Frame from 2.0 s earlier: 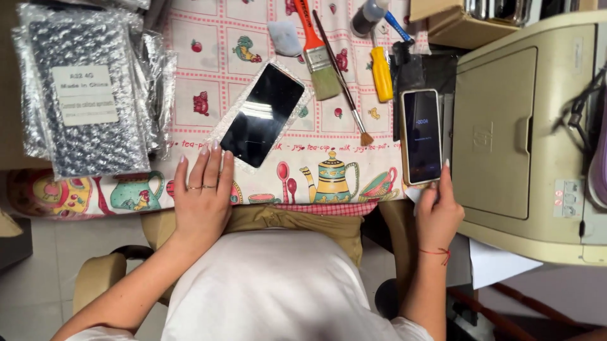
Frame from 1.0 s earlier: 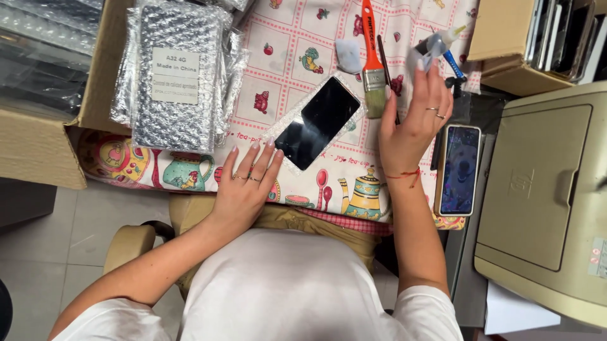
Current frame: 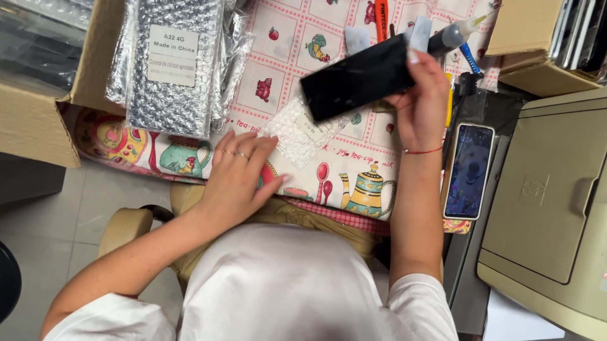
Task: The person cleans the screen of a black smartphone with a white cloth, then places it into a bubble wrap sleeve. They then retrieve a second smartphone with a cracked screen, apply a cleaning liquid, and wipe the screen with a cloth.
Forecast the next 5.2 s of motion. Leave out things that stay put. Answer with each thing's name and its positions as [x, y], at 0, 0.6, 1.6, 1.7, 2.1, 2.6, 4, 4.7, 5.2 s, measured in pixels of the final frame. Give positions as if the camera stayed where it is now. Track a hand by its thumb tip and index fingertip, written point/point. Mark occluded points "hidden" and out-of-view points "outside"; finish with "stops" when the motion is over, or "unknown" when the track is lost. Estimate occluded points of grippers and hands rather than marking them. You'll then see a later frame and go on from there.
black smartphone screen, intact: [358, 79] [416, 23] [424, 56] [413, 56] [376, 69] [373, 66] [358, 65] [352, 48] [348, 32]
bubble wrap sleeve with white label: [308, 125] [328, 116] [297, 5] [296, 2] [305, 7] [337, 17] [349, 28] [346, 23] [347, 29]
left hand: [287, 178]/[274, 140] [330, 124]/[305, 122] outside outside outside [344, 9]/outside [367, 70]/[391, 36] [352, 49]/[383, 25] [365, 59]/[390, 38]
right hand: [411, 62]/[409, 55] [437, 72]/[453, 29] [477, 82]/[490, 90] [465, 82]/[481, 91] [424, 87]/[440, 90] [411, 86]/[404, 55] [389, 96]/[375, 56] [357, 126]/[361, 79] [362, 97]/[367, 68]

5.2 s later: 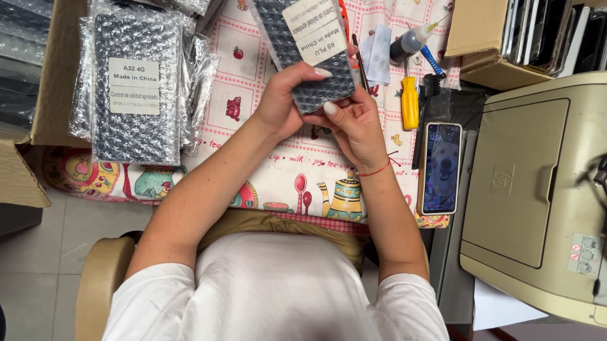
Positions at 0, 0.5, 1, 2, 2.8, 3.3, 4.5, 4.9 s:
black smartphone screen, intact: [305, 49] [302, 30] [296, 16] [371, 68] [246, 93] stops
bubble wrap sleeve with white label: [305, 45] [302, 30] [300, 23] [375, 70] [246, 95] stops
left hand: [325, 73]/[347, 50] [326, 73]/[336, 66] [337, 81]/[339, 93] [364, 133]/[363, 137] [332, 233]/[321, 231] [331, 217]/[334, 216] [355, 195]/[356, 191] [388, 189]/[401, 186]
right hand: [328, 107]/[331, 79] [335, 94]/[339, 75] [332, 89]/[333, 95] [388, 79]/[393, 87] [264, 75]/[269, 91] [12, 2]/outside unknown

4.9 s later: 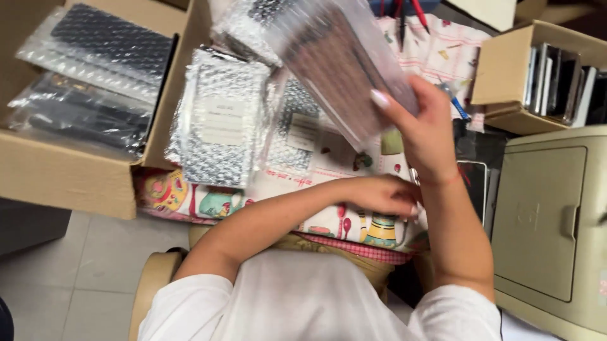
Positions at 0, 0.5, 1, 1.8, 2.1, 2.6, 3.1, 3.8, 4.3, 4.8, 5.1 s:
cracked smartphone screen with copper back: [340, 76] [416, 174] [430, 162] [409, 166] [404, 160] [391, 136] [418, 93] [354, 178] stops
plain bubble wrap sleeve: [337, 71] [425, 175] [448, 163] [490, 174] [527, 180] [533, 193] [386, 185] [357, 177] stops
left hand: [412, 209]/[423, 207] [370, 112]/[397, 117] [397, 143]/[396, 127] [397, 149]/[401, 144] [391, 138]/[394, 135] [377, 122]/[382, 117] [385, 109]/[385, 82] [344, 194]/[351, 195] [337, 202]/[347, 174] stops
right hand: [377, 93]/[380, 79] [454, 180]/[465, 155] [438, 198]/[515, 130] [497, 196]/[546, 143] [560, 210]/[596, 163] [575, 201]/outside [412, 196]/[396, 154] [380, 186]/[386, 180] [383, 195]/[397, 187] [384, 141]/[396, 129] [373, 60]/[393, 40]

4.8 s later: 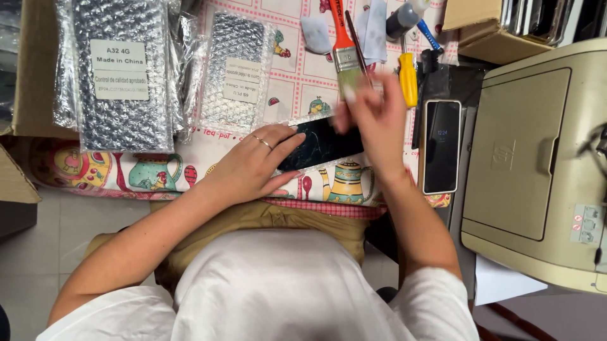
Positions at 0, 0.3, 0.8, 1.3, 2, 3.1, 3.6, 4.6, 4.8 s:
spray bottle with blue liquid: hidden hidden outside [393, 49] [378, 182] [372, 139] hidden hidden hidden
small white folded cloth: [316, 34] [316, 34] [316, 34] [316, 34] [316, 34] [316, 34] [316, 34] [311, 80] [337, 112]
right hand: [349, 94]/[363, 78] outside outside outside/[420, 4] [344, 159]/[354, 156] [340, 116]/[351, 121] unknown

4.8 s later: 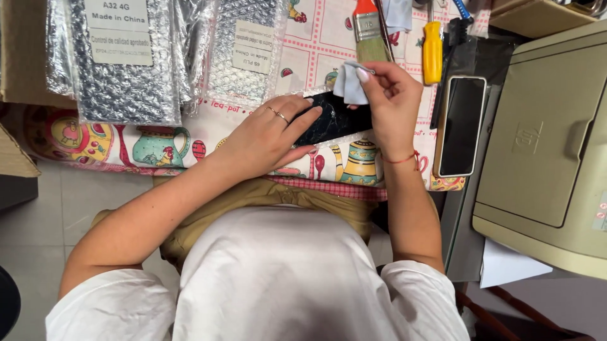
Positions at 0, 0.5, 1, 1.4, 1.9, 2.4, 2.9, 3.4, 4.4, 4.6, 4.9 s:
small white folded cloth: [353, 83] [367, 94] [357, 111] [351, 113] [341, 102] [345, 92] [370, 83] [373, 86] [375, 103] [374, 80] [307, 108]
left hand: [315, 147]/[318, 109] [312, 147]/[307, 102] [307, 150]/[293, 107] [308, 150]/[294, 111] [306, 148]/[294, 113] [306, 146]/[298, 105] [306, 145]/[298, 105] [306, 146]/[298, 108] [308, 146]/[298, 109] [308, 147]/[298, 109] [301, 148]/[299, 111]
right hand: [361, 73]/[362, 66] [373, 112]/[366, 97] [349, 141]/[344, 119] [342, 144]/[337, 122] [322, 133]/[324, 112] [318, 124]/[323, 102] [344, 111]/[344, 89] [347, 113]/[347, 92] [359, 128]/[357, 109] [354, 103]/[354, 84] [292, 142]/[289, 121]

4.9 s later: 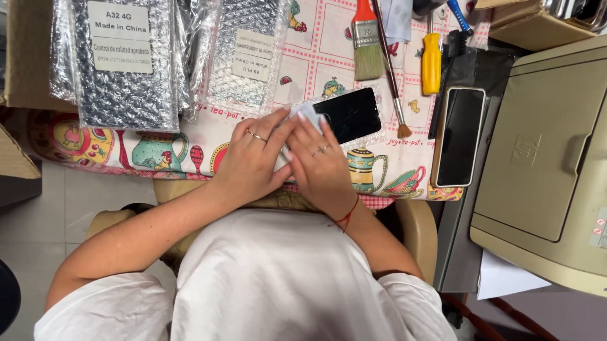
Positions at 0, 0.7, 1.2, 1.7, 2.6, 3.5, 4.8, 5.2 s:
small white folded cloth: [305, 117] [324, 139] [352, 57] [320, 4] stops
pale bluish-white cloth: [396, 20] [396, 20] [396, 20] [393, 9] [405, 96] [360, 108] [333, 105] [330, 114]
left hand: [298, 156]/[296, 121] [303, 157]/[297, 121] [304, 159]/[295, 126] [304, 158]/[295, 128] [306, 162]/[299, 130] [307, 162]/[300, 131] [305, 161]/[296, 133] [306, 160]/[300, 121]
right hand: [289, 151]/[286, 129] [313, 166]/[314, 148] [368, 80]/[351, 58] [393, 37]/[394, 17] [403, 99]/[401, 87] [367, 108]/[351, 86] [319, 131]/[316, 109] [318, 138]/[313, 116]

